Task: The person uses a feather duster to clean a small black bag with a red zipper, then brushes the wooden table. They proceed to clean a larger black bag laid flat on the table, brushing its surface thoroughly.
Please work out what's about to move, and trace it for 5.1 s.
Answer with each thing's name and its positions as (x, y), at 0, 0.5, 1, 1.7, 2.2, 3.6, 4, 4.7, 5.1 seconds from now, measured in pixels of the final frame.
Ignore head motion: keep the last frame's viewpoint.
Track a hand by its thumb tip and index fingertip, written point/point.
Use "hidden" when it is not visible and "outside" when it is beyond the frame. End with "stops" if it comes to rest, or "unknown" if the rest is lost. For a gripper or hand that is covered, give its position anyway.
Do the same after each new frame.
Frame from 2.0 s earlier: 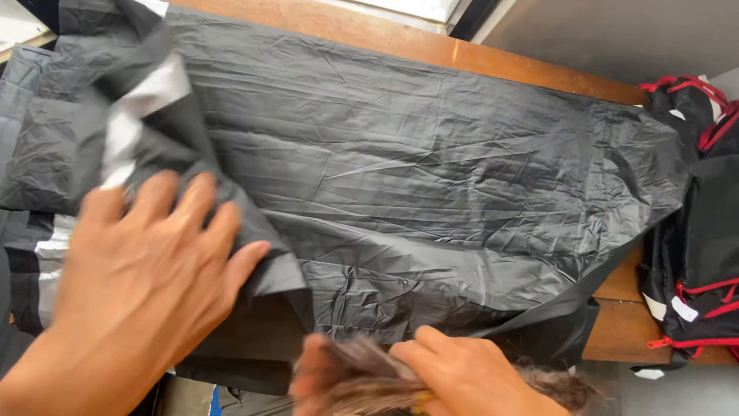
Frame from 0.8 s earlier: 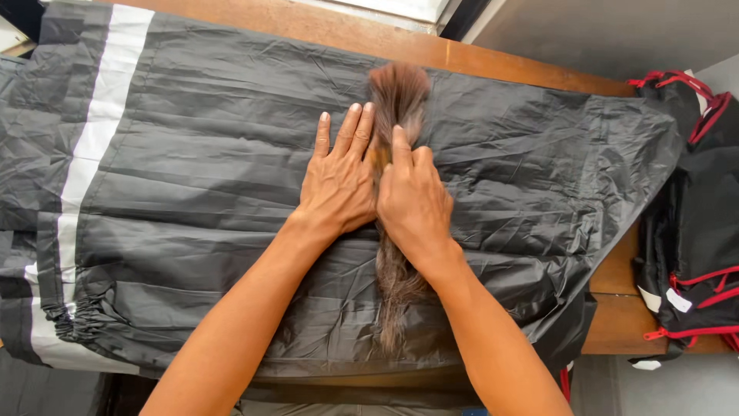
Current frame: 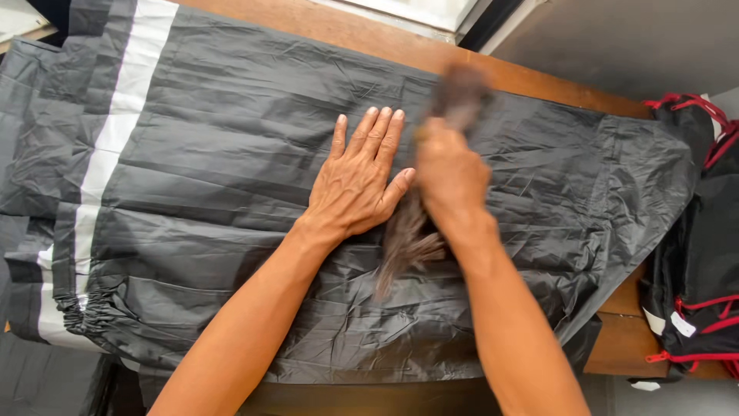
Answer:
brown feather duster: (432, 168) (374, 135) (201, 136) (337, 170) (505, 203) (543, 269) (484, 313) (537, 119) (423, 145)
large black raincoat with white stripe: (352, 208) (352, 208) (352, 208) (352, 208) (352, 208) (352, 208) (352, 208) (365, 216) (354, 223)
left hand: (408, 174)/(402, 117) (389, 216)/(365, 176) (193, 207)/(186, 192) (308, 244)/(316, 222) (460, 261)/(471, 240) (525, 294)/(514, 263) (371, 376)/(422, 338) (273, 117)/(285, 104) (371, 180)/(372, 128)
right hand: (421, 148)/(429, 123) (401, 98)/(395, 92) (384, 114)/(374, 112) (413, 268)/(421, 226) (468, 244)/(505, 200) (576, 335)/(574, 302) (517, 350)/(504, 347) (505, 173)/(523, 148) (421, 190)/(421, 138)

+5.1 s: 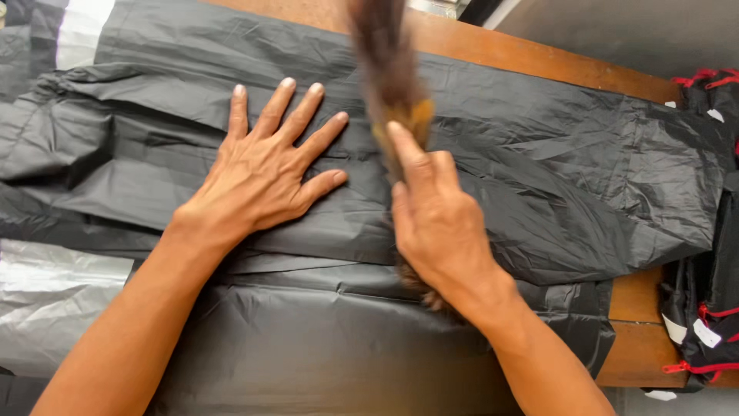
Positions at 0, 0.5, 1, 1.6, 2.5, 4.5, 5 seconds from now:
brown feather duster: (402, 133) (480, 136) (461, 163) (526, 177) (371, 154) outside (501, 149)
large black raincoat with white stripe: (346, 214) (346, 214) (346, 214) (346, 214) (346, 214) (361, 158) (347, 172)
left hand: (344, 175)/(344, 112) (339, 176)/(329, 112) (381, 192)/(375, 127) (500, 215)/(510, 157) (349, 196)/(322, 132) unknown
right hand: (401, 186)/(399, 125) (473, 179)/(487, 134) (454, 199)/(464, 156) (537, 222)/(543, 187) (361, 200)/(368, 150) outside (490, 197)/(511, 166)

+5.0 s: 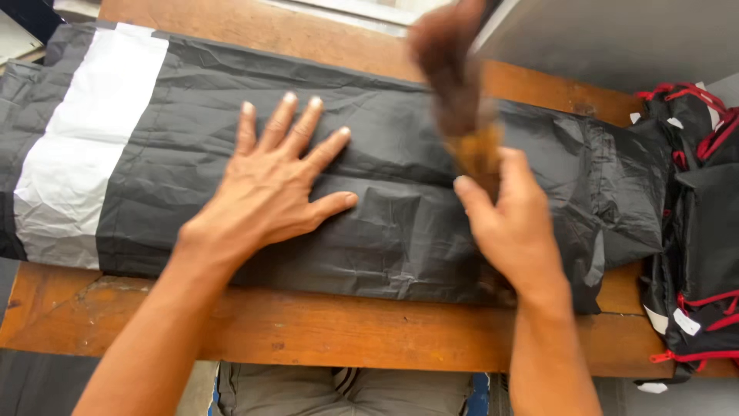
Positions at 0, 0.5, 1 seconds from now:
brown feather duster: (471, 144) (455, 105) (394, 103)
large black raincoat with white stripe: (346, 185) (335, 197) (309, 215)
left hand: (352, 198)/(345, 126) (348, 117)/(345, 72) (313, 111)/(291, 70)
right hand: (465, 184)/(480, 158) (470, 141)/(473, 115) (420, 131)/(427, 113)

